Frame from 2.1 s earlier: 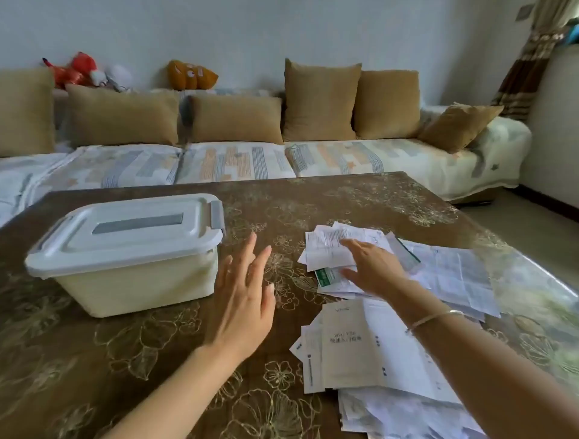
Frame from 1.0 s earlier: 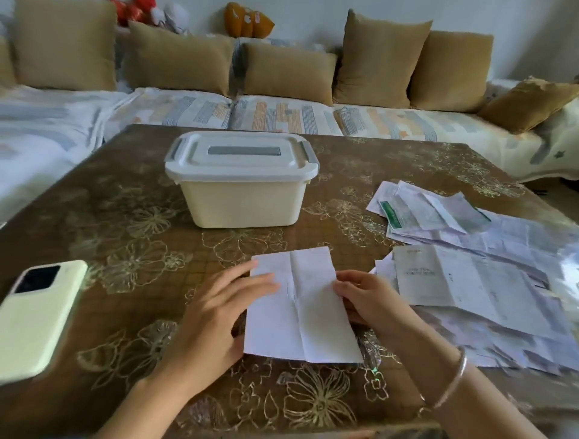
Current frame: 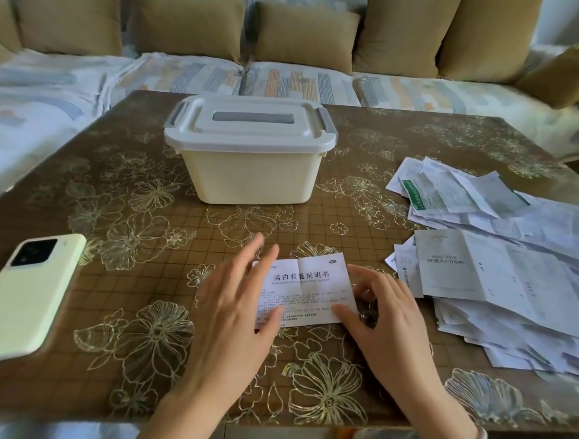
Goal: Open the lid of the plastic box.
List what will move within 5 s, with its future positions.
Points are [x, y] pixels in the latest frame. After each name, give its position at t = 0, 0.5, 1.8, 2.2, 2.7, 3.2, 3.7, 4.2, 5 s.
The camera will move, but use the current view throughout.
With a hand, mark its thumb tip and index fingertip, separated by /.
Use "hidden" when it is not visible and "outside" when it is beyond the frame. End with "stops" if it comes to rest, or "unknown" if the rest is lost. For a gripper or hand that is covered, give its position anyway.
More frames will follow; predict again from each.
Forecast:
white box lid with grey handle: [252, 120] [252, 120] [252, 120] [252, 120] [252, 120] [252, 120] [252, 120] [252, 120] [304, 140]
cream plastic box: [253, 167] [253, 167] [253, 167] [253, 167] [253, 167] [253, 167] [253, 167] [253, 167] [300, 187]
white leaflet with black title: [304, 291] [303, 291] [314, 305] [310, 305] [297, 305] [275, 306] [280, 307] [362, 142] [416, 150]
left hand: [284, 312]/[274, 246] [300, 308]/[299, 289] [291, 312]/[297, 298] [305, 312]/[300, 292] [310, 315]/[301, 295] [266, 316]/[272, 302] [272, 315]/[273, 282] [188, 100]/[168, 89] [203, 121]/[199, 105]
right hand: [333, 309]/[345, 270] [325, 322]/[319, 299] [327, 297]/[324, 275] [314, 313]/[331, 276] [330, 311]/[309, 295] [295, 351]/[277, 321] [272, 321]/[284, 279] [367, 142]/[351, 144] [404, 138]/[390, 172]

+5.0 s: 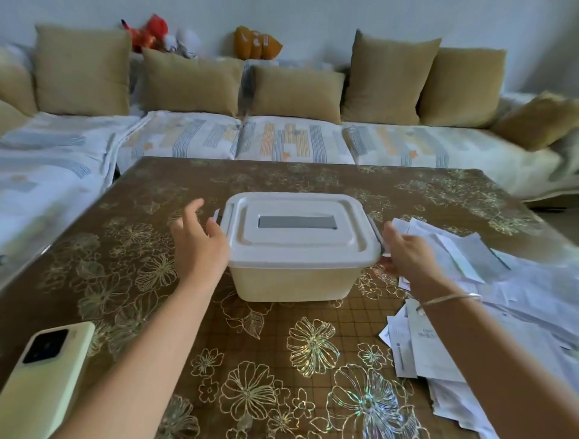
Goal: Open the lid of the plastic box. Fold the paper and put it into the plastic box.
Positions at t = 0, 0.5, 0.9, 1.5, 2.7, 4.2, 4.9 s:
white box lid with grey handle: [298, 225] [298, 209] [179, 169] [182, 248] [178, 255] stops
cream plastic box: [295, 272] [298, 259] stops
white leaflet with black title: [398, 231] [386, 198] [365, 209] [333, 238] [259, 251] [272, 245] [272, 245]
white leaflet with green stripe: [407, 280] [407, 280] [407, 280] [407, 280] hidden [422, 256] [370, 347]
left hand: [207, 214]/[204, 198] [235, 199]/[217, 203] [142, 226]/[139, 233] [171, 249]/[117, 256] [214, 210]/[226, 196] [356, 247]/[336, 251] [339, 336]/[342, 312]
right hand: [387, 221]/[377, 248] [384, 192]/[385, 181] [350, 217]/[357, 196] [303, 273]/[321, 222] [259, 245]/[271, 229] [440, 269]/[449, 258] [407, 381]/[389, 361]

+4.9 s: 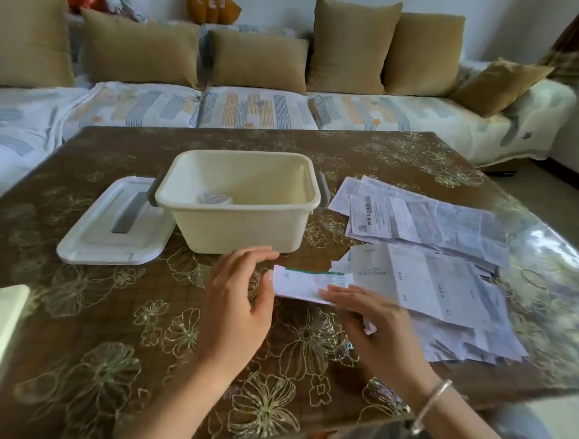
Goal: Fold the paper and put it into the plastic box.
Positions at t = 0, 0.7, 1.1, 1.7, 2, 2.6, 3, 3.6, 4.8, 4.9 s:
white leaflet with green stripe: [309, 284] [241, 352] [241, 352] [238, 348] [249, 340] [252, 334] [260, 334] [256, 333] [221, 339] [223, 338]
left hand: [270, 269]/[276, 250] [241, 350]/[247, 325] [242, 352]/[247, 320] [240, 341]/[236, 344] [245, 314]/[235, 318] [239, 319]/[229, 299] [252, 338]/[249, 321] [263, 341]/[261, 312] [244, 332]/[237, 308] [246, 331]/[235, 311]
right hand: [337, 306]/[321, 291] [272, 351]/[264, 327] [270, 373]/[265, 325] [280, 339]/[282, 337] [284, 313]/[289, 313] [282, 307]/[291, 305] [278, 302]/[287, 301] [303, 289]/[287, 305] [243, 332]/[242, 325] [244, 324]/[245, 295]

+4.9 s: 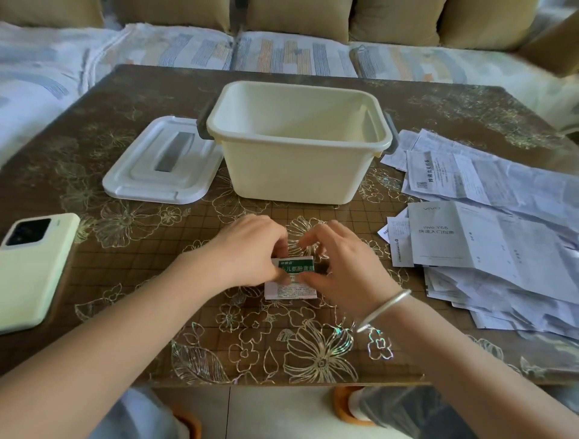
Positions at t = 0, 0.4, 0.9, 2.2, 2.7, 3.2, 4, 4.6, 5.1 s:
white leaflet with green stripe: [291, 277] [293, 190] [290, 109] [276, 155] [293, 147] [263, 140] [273, 139] stops
left hand: [298, 279]/[287, 257] [302, 192]/[294, 175] [274, 66]/[272, 74] [251, 100]/[274, 111] [265, 121]/[282, 131] [232, 82]/[259, 95] [237, 79]/[264, 93] [368, 98]/[382, 108] [371, 114]/[363, 134]
right hand: [296, 271]/[298, 243] [300, 192]/[302, 185] [292, 102]/[294, 100] [276, 154]/[270, 153] [292, 136]/[285, 140] [257, 138]/[260, 133] [258, 120]/[262, 115] [445, 165]/[470, 162] [423, 184]/[451, 164]

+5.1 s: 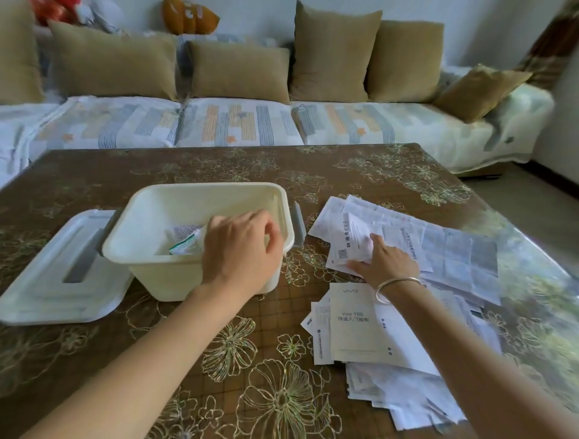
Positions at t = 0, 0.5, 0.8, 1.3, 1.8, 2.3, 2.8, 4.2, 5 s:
white leaflet with QR code: [358, 238] [352, 248] [370, 233] [271, 373] [231, 404] [226, 394] [234, 390] [197, 403] [205, 374]
left hand: [272, 220]/[270, 234] [276, 233]/[282, 223] [268, 257]/[281, 242] [213, 414]/[227, 355] outside/[194, 429] [197, 424]/[171, 359] [206, 416]/[215, 389] outside/[198, 409] [197, 377]/[183, 332]
right hand: [347, 257]/[370, 234] [382, 269]/[367, 243] [395, 232]/[399, 257] [277, 379]/[292, 388] [298, 379]/[287, 366] [256, 408]/[276, 373] [257, 402]/[278, 340] outside/[208, 425] [222, 371]/[216, 345]

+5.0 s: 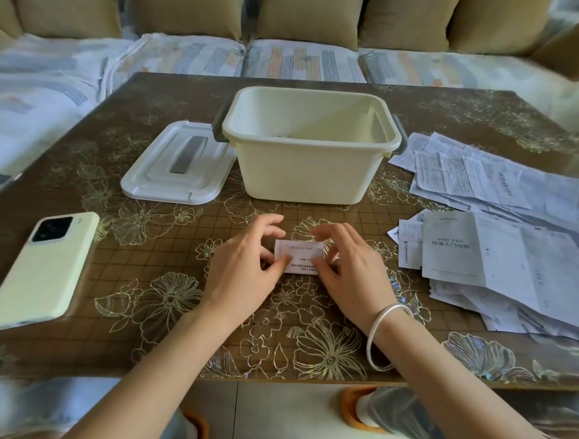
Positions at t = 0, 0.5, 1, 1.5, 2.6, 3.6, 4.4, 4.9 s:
white leaflet with green stripe: [286, 135] [286, 135] [286, 135] [286, 135] [271, 148] [271, 149] [279, 140] [286, 133]
white leaflet with QR code: [299, 256] [305, 260] [312, 193] [317, 127] [284, 150] [277, 138] [290, 131] [300, 125]
left hand: [291, 258]/[282, 217] [293, 263]/[297, 257] [304, 185]/[305, 187] [299, 125]/[297, 118] [274, 141]/[271, 136] [276, 142]/[274, 131] [356, 112]/[355, 121] [383, 140]/[371, 142]
right hand: [314, 257]/[312, 231] [308, 269]/[310, 256] [319, 192]/[322, 193] [325, 119]/[321, 121] [285, 149]/[285, 148] [295, 149]/[285, 147] [462, 126]/[450, 122] [440, 183]/[446, 171]

